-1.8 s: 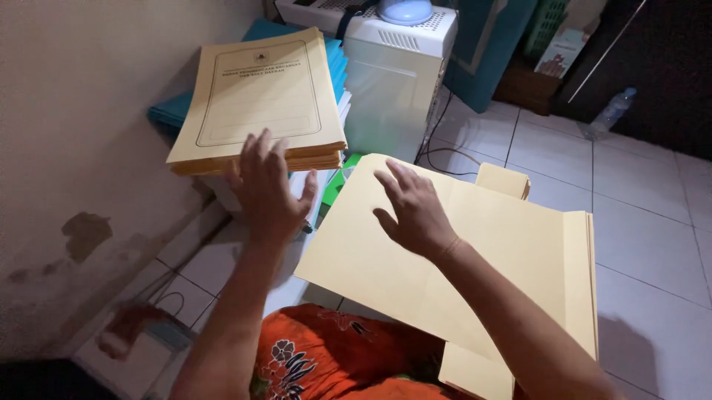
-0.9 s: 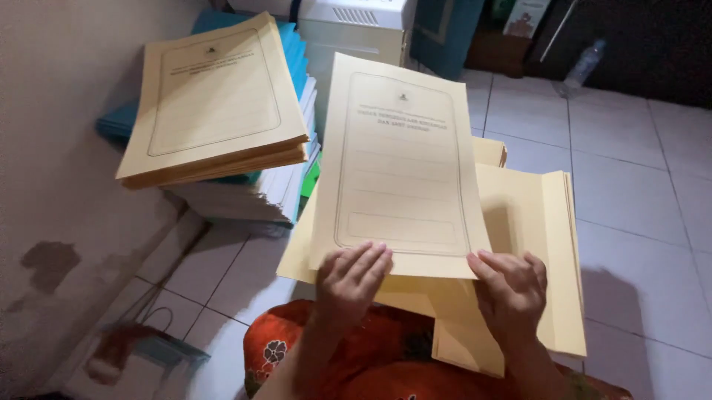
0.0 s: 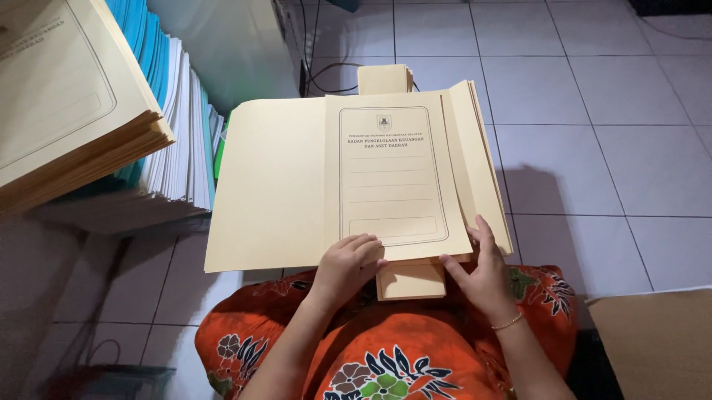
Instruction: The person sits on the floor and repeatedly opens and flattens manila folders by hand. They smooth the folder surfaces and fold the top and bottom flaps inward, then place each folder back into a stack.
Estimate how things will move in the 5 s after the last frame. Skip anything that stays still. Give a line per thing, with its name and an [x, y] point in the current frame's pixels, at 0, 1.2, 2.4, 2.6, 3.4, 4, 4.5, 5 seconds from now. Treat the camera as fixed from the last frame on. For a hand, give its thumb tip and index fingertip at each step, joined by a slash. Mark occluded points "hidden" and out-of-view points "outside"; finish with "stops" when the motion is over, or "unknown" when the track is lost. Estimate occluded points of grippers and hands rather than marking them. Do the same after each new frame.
manila folder with printed cover and flaps: [389, 178] [351, 178] [358, 182] [358, 182] [363, 195] [365, 191] stops
left hand: [389, 259]/[383, 242] [244, 267]/[252, 253] [315, 257]/[312, 266] [370, 207]/[348, 177] [377, 169]/[343, 146] stops
right hand: [442, 260]/[480, 217] [433, 260]/[444, 225] [502, 247]/[491, 223] [500, 253]/[482, 220] [441, 139]/[470, 120] [458, 241]/[498, 211] [441, 117]/[470, 101] [457, 234]/[490, 208]

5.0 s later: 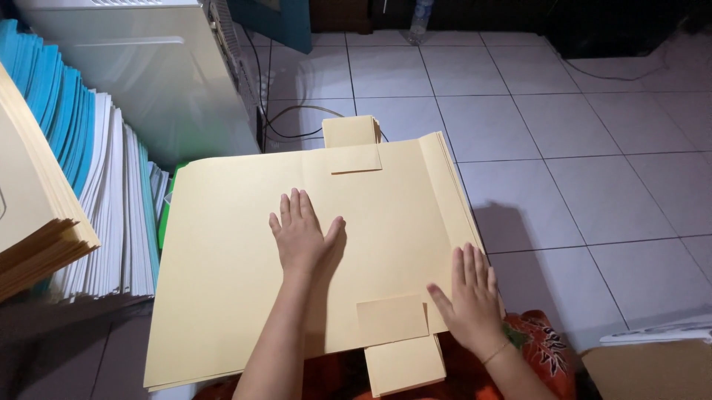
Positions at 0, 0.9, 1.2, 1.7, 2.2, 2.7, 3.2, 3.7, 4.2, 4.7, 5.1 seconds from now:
left hand: [343, 218]/[304, 195] [344, 218]/[305, 194] [337, 215]/[300, 190] [339, 218]/[303, 192] [338, 217]/[303, 192] [337, 218]/[303, 193] [327, 214]/[305, 194] [319, 221]/[308, 198] stops
right hand: [429, 282]/[456, 251] [406, 220]/[427, 190] [404, 328]/[412, 261] [363, 337]/[377, 285] [339, 346]/[337, 298] [395, 315]/[421, 271] [419, 306]/[435, 266] [394, 169]/[410, 149] [429, 302]/[444, 262] [391, 172]/[409, 150] [414, 264]/[432, 229]

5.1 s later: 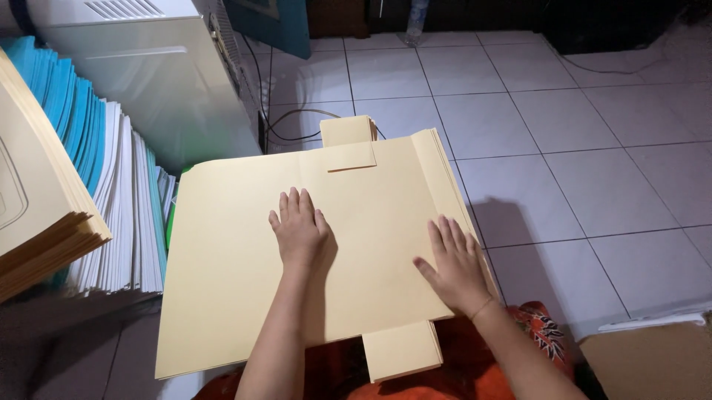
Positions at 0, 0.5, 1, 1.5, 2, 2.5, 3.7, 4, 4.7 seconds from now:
right hand: [412, 257]/[430, 224] [390, 182]/[410, 159] [410, 246]/[427, 214] [349, 331]/[349, 287] [341, 344]/[340, 300] [363, 330]/[373, 285] [392, 192]/[409, 167] [425, 298]/[439, 256] [388, 178]/[406, 156]

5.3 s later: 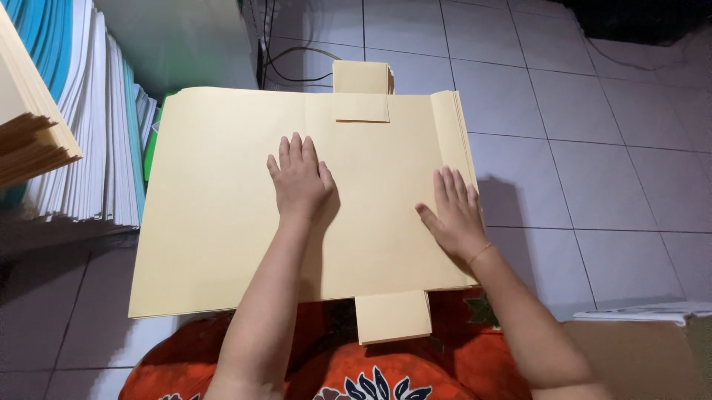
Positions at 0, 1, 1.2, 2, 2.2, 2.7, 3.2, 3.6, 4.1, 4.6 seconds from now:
left hand: [322, 167]/[309, 141] [320, 167]/[307, 141] [318, 166]/[306, 142] [327, 172]/[311, 167] [344, 186]/[311, 154] [350, 194]/[310, 160] [351, 170]/[308, 142] [342, 132]/[306, 102] [348, 246]/[316, 209] [332, 129]/[305, 103]
right hand: [416, 204]/[436, 174] [359, 278]/[383, 233] [330, 308]/[340, 254] [371, 276]/[394, 234] [390, 267]/[426, 235] [399, 239]/[426, 205] [404, 171]/[425, 148] stops

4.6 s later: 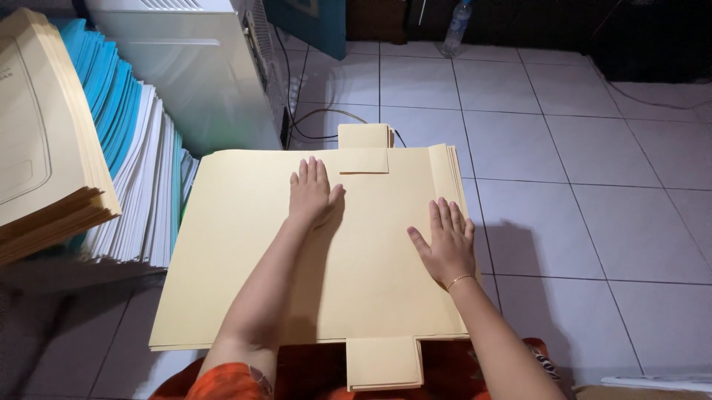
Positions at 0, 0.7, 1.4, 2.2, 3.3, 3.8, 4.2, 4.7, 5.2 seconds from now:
left hand: [343, 186]/[320, 163] [349, 257]/[325, 224] [388, 186]/[370, 146] [400, 173]/[376, 143] [394, 182]/[379, 151] [408, 180]/[389, 155] [340, 178]/[316, 158] [356, 291]/[327, 255] [347, 184]/[320, 161]
right hand: [408, 228]/[431, 205] [412, 229]/[433, 206] [397, 237]/[424, 209] [396, 235]/[423, 208] [400, 233]/[425, 209] [415, 231]/[424, 208] [422, 225]/[427, 202] [425, 213]/[431, 190] [426, 217]/[432, 193]

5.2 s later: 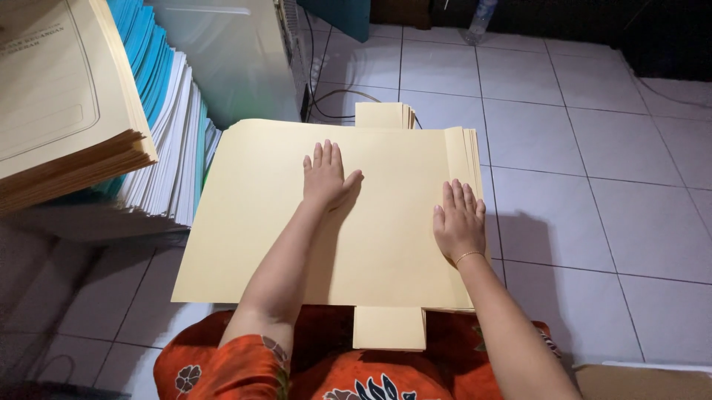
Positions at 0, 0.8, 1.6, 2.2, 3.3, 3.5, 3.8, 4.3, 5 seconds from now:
left hand: [362, 172]/[336, 147] [364, 184]/[337, 157] [354, 244]/[326, 212] [435, 162]/[416, 131] [363, 150]/[337, 131] [368, 191]/[342, 165] [374, 280]/[344, 241] [378, 166]/[352, 141] [377, 246]/[345, 215]

